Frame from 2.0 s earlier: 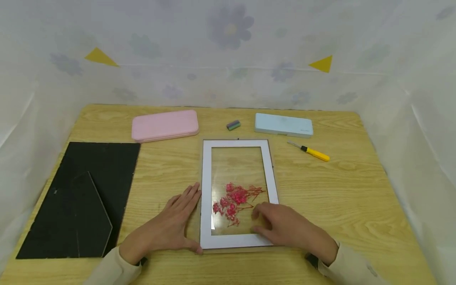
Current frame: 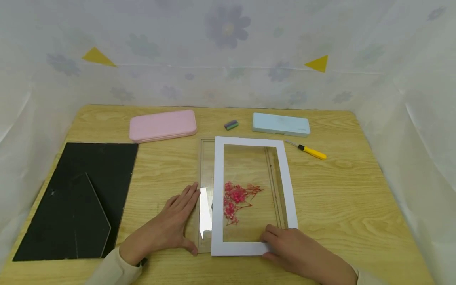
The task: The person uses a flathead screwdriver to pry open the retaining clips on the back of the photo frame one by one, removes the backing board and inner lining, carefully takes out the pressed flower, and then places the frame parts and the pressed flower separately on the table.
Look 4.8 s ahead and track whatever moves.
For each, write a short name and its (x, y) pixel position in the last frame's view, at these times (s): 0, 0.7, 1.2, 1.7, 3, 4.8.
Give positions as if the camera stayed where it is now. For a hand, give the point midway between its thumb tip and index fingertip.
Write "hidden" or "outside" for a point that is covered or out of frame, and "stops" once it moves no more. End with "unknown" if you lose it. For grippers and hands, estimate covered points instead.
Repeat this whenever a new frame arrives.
white rectangular mat liner: (253, 195) (281, 199) (297, 197) (308, 191) (353, 189) (355, 187)
yellow-handled flathead screwdriver: (309, 150) (309, 150) (308, 149) (309, 140) stops
right hand: (265, 252) (284, 256) (298, 251) (313, 243) (373, 234) (366, 220)

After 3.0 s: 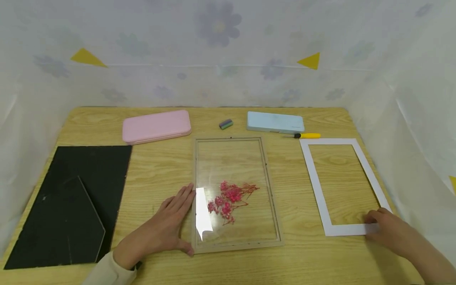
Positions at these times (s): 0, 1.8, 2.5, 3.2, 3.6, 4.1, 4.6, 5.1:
bunch of pink pressed flowers: (229, 198) (229, 198) (229, 198) (229, 198) (225, 202) (222, 204) (220, 207) (220, 210)
right hand: (368, 229) (360, 215) (282, 204) (251, 201) (249, 204) (243, 210) (240, 211) (240, 213)

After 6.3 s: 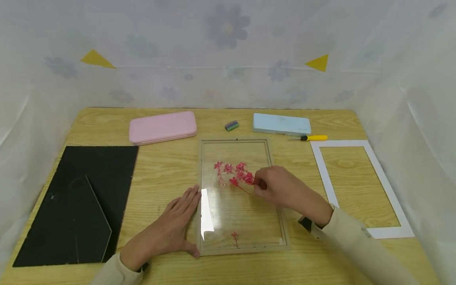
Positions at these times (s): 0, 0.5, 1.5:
bunch of pink pressed flowers: (239, 174) (252, 141) (248, 110)
right hand: (259, 190) (269, 156) (264, 123)

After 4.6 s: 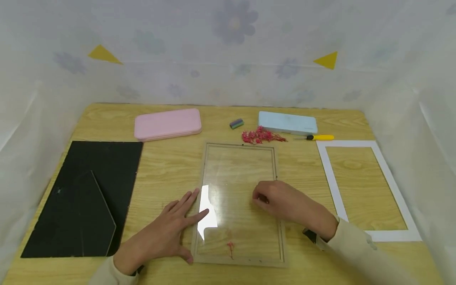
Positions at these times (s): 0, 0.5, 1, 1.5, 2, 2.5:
small pink flower sprig: (231, 249) (230, 248) (234, 227) (237, 207) (240, 188) hidden
right hand: (257, 200) (240, 252) (240, 250) (237, 244) (249, 191) (272, 135)

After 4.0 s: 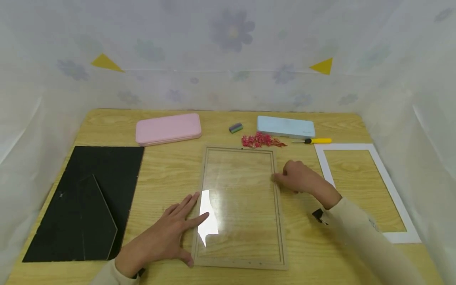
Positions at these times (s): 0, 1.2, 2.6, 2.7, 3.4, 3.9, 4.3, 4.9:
left hand: (203, 239) (198, 199) (197, 199) (197, 199) (201, 209) (195, 196) (194, 194) (198, 203)
right hand: (282, 182) (280, 192) (275, 183) (276, 183) (278, 193) stops

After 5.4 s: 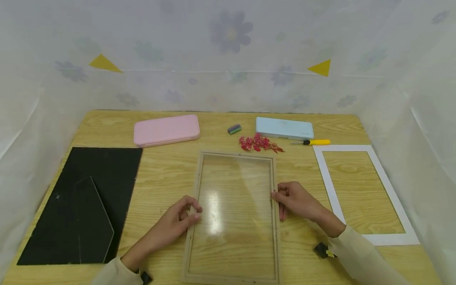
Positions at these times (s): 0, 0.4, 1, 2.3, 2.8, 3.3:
light wooden photo frame: (234, 216) (236, 218) (242, 218) (274, 214) stops
clear glass pane: (233, 213) (232, 213) (214, 212) (181, 214) stops
left hand: (202, 212) (198, 211) (178, 206) (147, 203) (157, 211) (165, 213)
right hand: (275, 198) (277, 199) (282, 198) (310, 186) stops

